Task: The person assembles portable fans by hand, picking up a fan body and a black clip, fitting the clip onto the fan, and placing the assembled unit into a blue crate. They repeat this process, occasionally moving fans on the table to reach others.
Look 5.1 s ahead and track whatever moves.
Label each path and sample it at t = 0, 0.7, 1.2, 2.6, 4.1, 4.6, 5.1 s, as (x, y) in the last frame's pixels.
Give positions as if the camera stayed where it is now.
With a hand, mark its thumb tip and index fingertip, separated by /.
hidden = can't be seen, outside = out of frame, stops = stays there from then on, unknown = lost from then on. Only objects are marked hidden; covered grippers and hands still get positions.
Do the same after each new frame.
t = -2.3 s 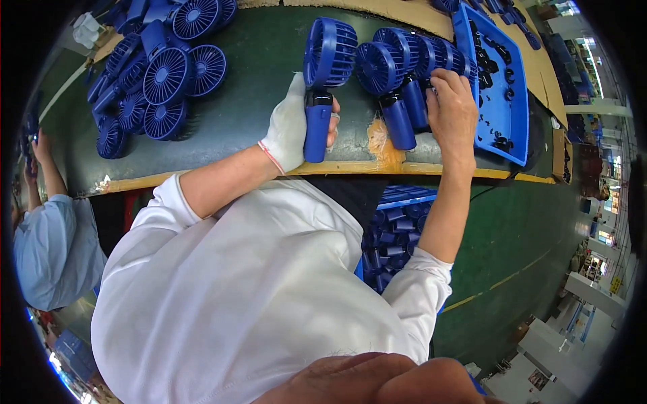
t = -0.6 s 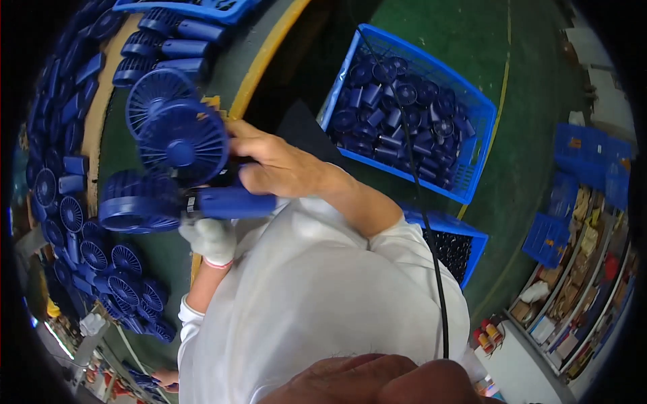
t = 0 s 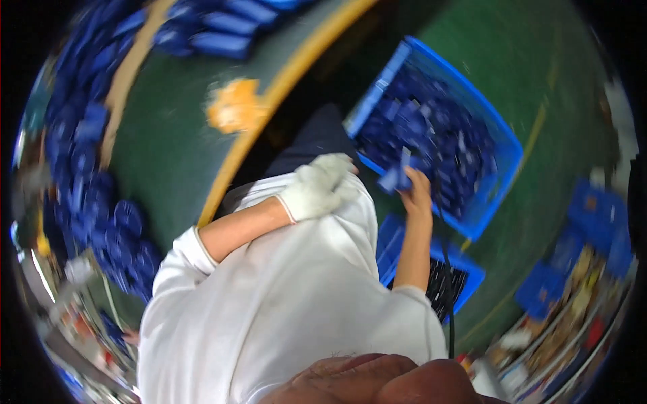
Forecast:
bunch of blue handheld fans: (207, 25) (207, 25) (193, 58) hidden hidden hidden hidden
blue handheld fan: hidden hidden hidden hidden (147, 151) (160, 169) (176, 151)
blue handheld fan: hidden hidden hidden hidden (136, 83) (167, 44) (167, 44)
left hand: (349, 192)/(349, 168) (264, 179)/(264, 160) (236, 178)/(233, 161) (130, 298)/(128, 295) (137, 266)/(128, 259) (143, 192)/(123, 190) (176, 187)/(157, 184)
right hand: (406, 170)/(402, 166) (284, 81)/(291, 55) (219, 98)/(215, 80) (260, 143)/(249, 123) (156, 103)/(142, 75) outside outside

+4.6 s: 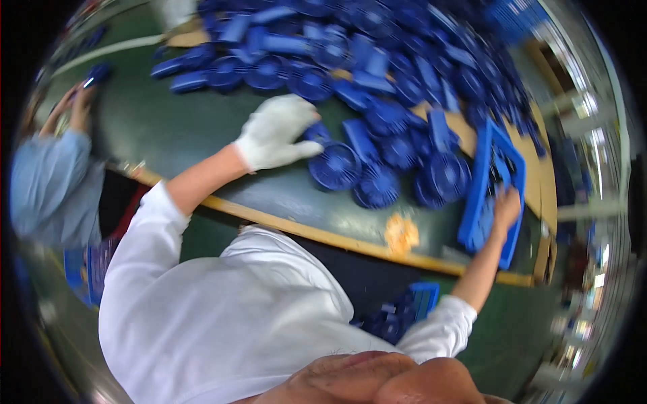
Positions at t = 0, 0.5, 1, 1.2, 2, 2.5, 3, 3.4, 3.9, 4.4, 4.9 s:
blue handheld fan: (332, 160) (346, 172) (319, 187) (318, 116) (361, 112) (404, 163) (437, 266) (403, 313) (357, 352) (357, 349) (352, 352)
small black clip: hidden hidden (438, 183) (400, 168) hidden hidden (413, 278) hidden hidden hidden hidden
left hand: (314, 146)/(313, 118) (325, 188)/(315, 156) (301, 192)/(288, 171) (320, 139)/(316, 146) (336, 111)/(349, 131) (377, 176)/(368, 186) unknown
right hand: (499, 186)/(504, 191) (512, 195)/(511, 191) (431, 186)/(428, 175) (403, 170)/(403, 159) (352, 160)/(365, 159) (417, 179)/(382, 183) (414, 279)/(426, 251) (385, 319)/(388, 308) (349, 348)/(347, 350) (347, 340)/(345, 343) (344, 348)/(346, 351)

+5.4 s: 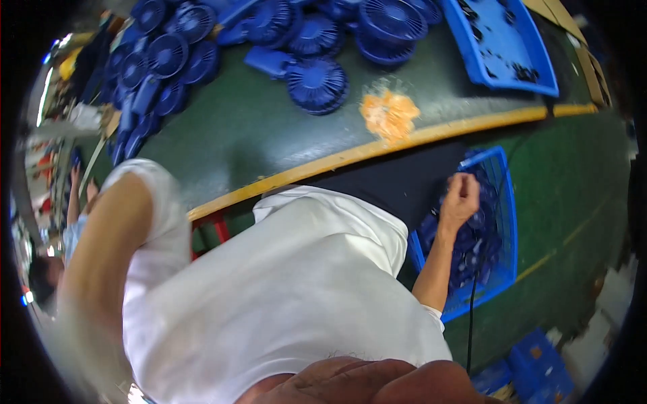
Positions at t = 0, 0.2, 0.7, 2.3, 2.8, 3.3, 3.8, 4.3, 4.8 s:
blue handheld fan: (305, 80) (305, 80) (332, 104) (249, 22) (341, 31) (441, 48) (446, 43) stops
blue handheld fan: (389, 18) (389, 18) (389, 18) (389, 18) (388, 20) (388, 21) (336, 134) (327, 140) (275, 55)
small black clip: hidden hidden hidden hidden hidden hidden hidden (484, 16) (372, 61)
left hand: (174, 103)/(170, 82) (284, 89)/(274, 59) (310, 121)/(299, 93) (278, 47)/(281, 63) (299, 44)/(323, 44) (365, 42)/outside (322, 156)/(311, 108) (310, 145)/(293, 125) (275, 92)/(292, 85)
right hand: (456, 176)/(456, 178) (489, 59)/(493, 56) (481, 18)/(488, 17) (287, 51)/(293, 56) (314, 70)/(338, 27) (432, 57)/(457, 55) (477, 14)/(484, 10) (478, 13)/(497, 9) (354, 70)/(363, 45)

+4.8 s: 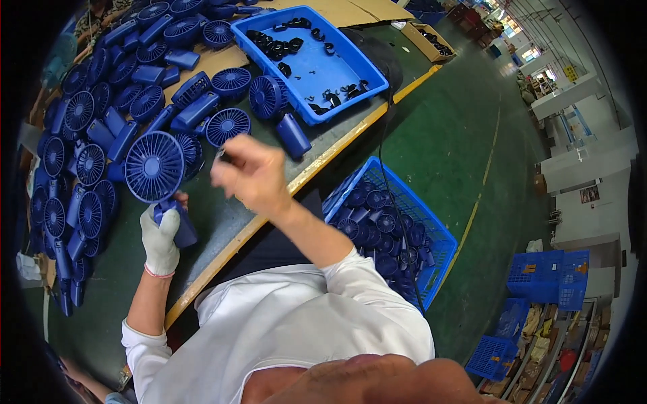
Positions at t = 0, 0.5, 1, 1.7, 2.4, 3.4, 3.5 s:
blue handheld fan: (160, 180) (182, 167) (192, 184) (249, 122) stops
blue handheld fan: (225, 127) hidden hidden (242, 181) (255, 228) (194, 169) (194, 170)
small black clip: (224, 157) (197, 198) hidden hidden hidden hidden hidden
small black clip: hidden hidden hidden hidden (292, 62) (204, 184) (203, 184)
left hand: (171, 209)/(180, 198) (213, 206)/(201, 200) (197, 193)/(222, 215) (225, 198)/(229, 163) (246, 236)/(224, 221) (190, 193)/(212, 194) (189, 191)/(212, 193)
right hand: (215, 170)/(214, 147) (204, 197)/(204, 199) (210, 189)/(208, 184) (260, 130)/(279, 115) (294, 67)/(293, 58) (213, 177)/(209, 169) (210, 177)/(206, 169)

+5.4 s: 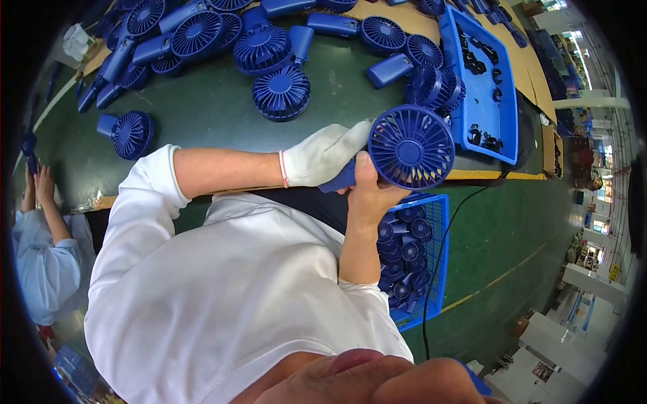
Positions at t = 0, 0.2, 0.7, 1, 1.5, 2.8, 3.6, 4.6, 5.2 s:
blue handheld fan: (400, 153) (441, 146) (422, 127) (426, 97) (404, 78) stops
blue handheld fan: (412, 58) (412, 58) (418, 53) (399, 22) (340, 166) (334, 129) (357, 76) (402, 155) (397, 100)
left hand: (365, 135)/(371, 156) (404, 99)/(398, 81) (401, 73)/(400, 40) (360, 56)/outside (301, 175)/(310, 149) (312, 148)/(293, 158) (327, 87)/(333, 109) (364, 144)/(358, 163) (343, 34)/(339, 17)
right hand: (362, 152)/(388, 134) (398, 141)/(419, 135) (392, 141)/(428, 134) (402, 109)/(426, 108) (463, 112)/(469, 110) (483, 115)/(479, 105) (326, 120)/(333, 111) (357, 157)/(387, 136) (373, 117)/(394, 114)

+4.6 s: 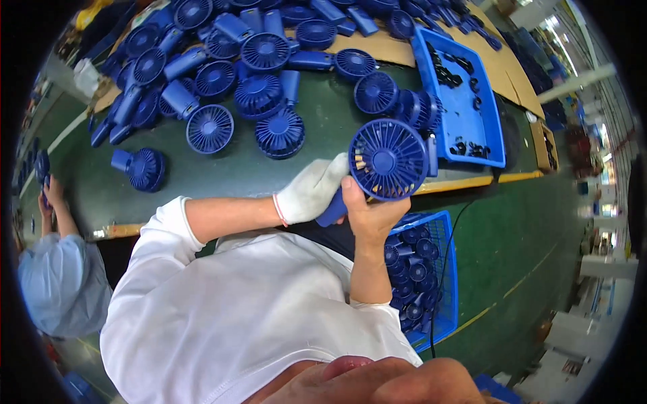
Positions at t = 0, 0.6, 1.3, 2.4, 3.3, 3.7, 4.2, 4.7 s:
blue handheld fan: (379, 169) (373, 122) (409, 126) (357, 129) stops
blue handheld fan: (343, 64) (348, 62) (364, 35) (328, 190) (314, 138) (330, 130) (322, 154) (323, 161)
small black clip: hidden hidden hidden hidden hidden (355, 173) (297, 183) hidden
left hand: (347, 165)/(347, 184) (327, 70)/(321, 54) (349, 67)/(341, 37) (306, 208)/(299, 176) (322, 192)/(328, 170) (313, 144)/(332, 163) (314, 193)/(311, 188) (285, 173)/(309, 183)
right hand: (344, 178)/(370, 156) (359, 142)/(378, 136) (398, 134)/(416, 138) (476, 106)/(480, 109) (486, 111)/(490, 113) (337, 183)/(349, 168) (304, 210)/(321, 195) (293, 176)/(304, 160)

